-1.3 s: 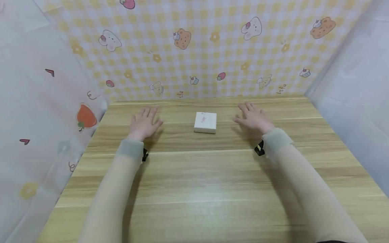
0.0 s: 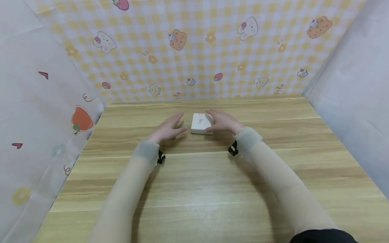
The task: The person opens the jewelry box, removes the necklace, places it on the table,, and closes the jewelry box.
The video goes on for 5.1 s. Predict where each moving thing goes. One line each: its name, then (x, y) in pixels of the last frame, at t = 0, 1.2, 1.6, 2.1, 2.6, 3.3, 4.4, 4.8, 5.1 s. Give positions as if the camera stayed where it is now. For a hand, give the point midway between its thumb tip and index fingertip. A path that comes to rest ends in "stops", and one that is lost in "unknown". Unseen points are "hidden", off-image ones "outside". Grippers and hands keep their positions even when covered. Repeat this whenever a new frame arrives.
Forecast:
left hand: (182, 119) (191, 124) (192, 125) (193, 124) (193, 123) stops
right hand: (203, 120) (196, 122) (197, 122) (195, 122) (195, 120) stops

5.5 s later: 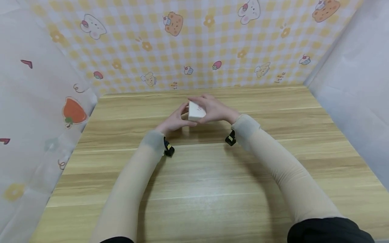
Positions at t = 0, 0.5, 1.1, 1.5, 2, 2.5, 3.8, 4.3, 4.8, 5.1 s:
white jewelry box lid: (199, 110) (199, 101) (201, 102) (199, 102) (200, 101) (202, 98) (199, 100) (201, 101) (203, 92) (209, 92)
white jewelry box base: (198, 119) (199, 112) (201, 113) (199, 113) (199, 111) (202, 107) (200, 110) (202, 111) (203, 110) (203, 106)
left hand: (192, 110) (190, 105) (193, 106) (191, 106) (194, 103) (196, 100) (195, 102) stops
right hand: (191, 110) (204, 102) (204, 106) (204, 101) (193, 100) (193, 96) (191, 100) (193, 101) (195, 91) (201, 88)

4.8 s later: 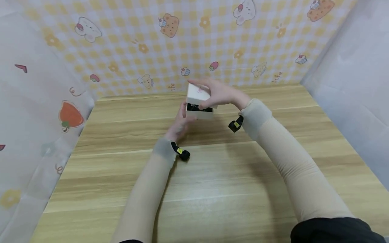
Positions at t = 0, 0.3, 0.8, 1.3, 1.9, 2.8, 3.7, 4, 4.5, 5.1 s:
white jewelry box lid: (199, 93) (206, 93) (215, 97) (216, 99) (220, 99) (223, 106) (226, 107) stops
white jewelry box base: (200, 111) (200, 107) (200, 104) (201, 102) (204, 103) (195, 112) (187, 123) (188, 123) (186, 121) (188, 124)
necklace on black display pad: (196, 107) (197, 102) (199, 101) (201, 98) (204, 102) (195, 110) (187, 121) stops
left hand: (194, 107) (193, 105) (193, 104) (193, 101) (195, 102) (189, 111) (180, 121) (181, 122) stops
right hand: (192, 93) (198, 90) (208, 89) (210, 91) (212, 93) (216, 97) (218, 98) stops

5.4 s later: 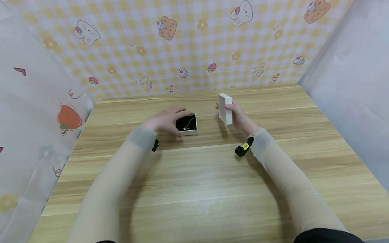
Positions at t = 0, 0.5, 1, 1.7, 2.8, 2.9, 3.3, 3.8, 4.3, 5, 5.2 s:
white jewelry box lid: (226, 109) (227, 110) (226, 111) (225, 107) (219, 117) (220, 118) (220, 123) stops
left hand: (185, 124) (192, 124) (185, 119) (211, 107) (211, 117) (211, 118) (212, 123) (211, 123) (199, 119) (183, 124) (188, 123)
right hand: (219, 100) (220, 101) (220, 102) (222, 94) (221, 114) (220, 116) (220, 120) stops

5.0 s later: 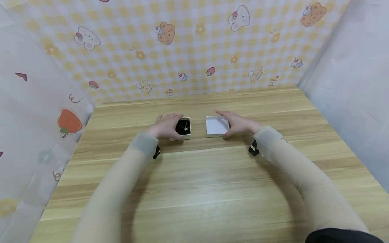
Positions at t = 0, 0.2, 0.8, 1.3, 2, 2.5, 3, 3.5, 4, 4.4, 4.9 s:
necklace on black display pad: (183, 127) (189, 126) stops
left hand: (182, 127) (187, 126) (186, 120) (183, 124) (183, 126) (183, 127) (182, 128) (184, 128) stops
right hand: (218, 123) (219, 123) (211, 120) (193, 123) (191, 126) stops

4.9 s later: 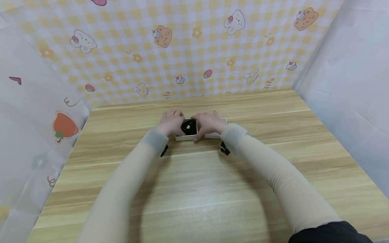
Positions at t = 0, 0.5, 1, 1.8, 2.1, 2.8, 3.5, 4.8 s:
necklace on black display pad: (188, 127) (188, 127) (187, 127) (186, 127) (185, 128) (185, 126) (184, 121) (186, 115)
left hand: (183, 128) (181, 128) (181, 130) (181, 125) (181, 122) (181, 121) (180, 114) (179, 110)

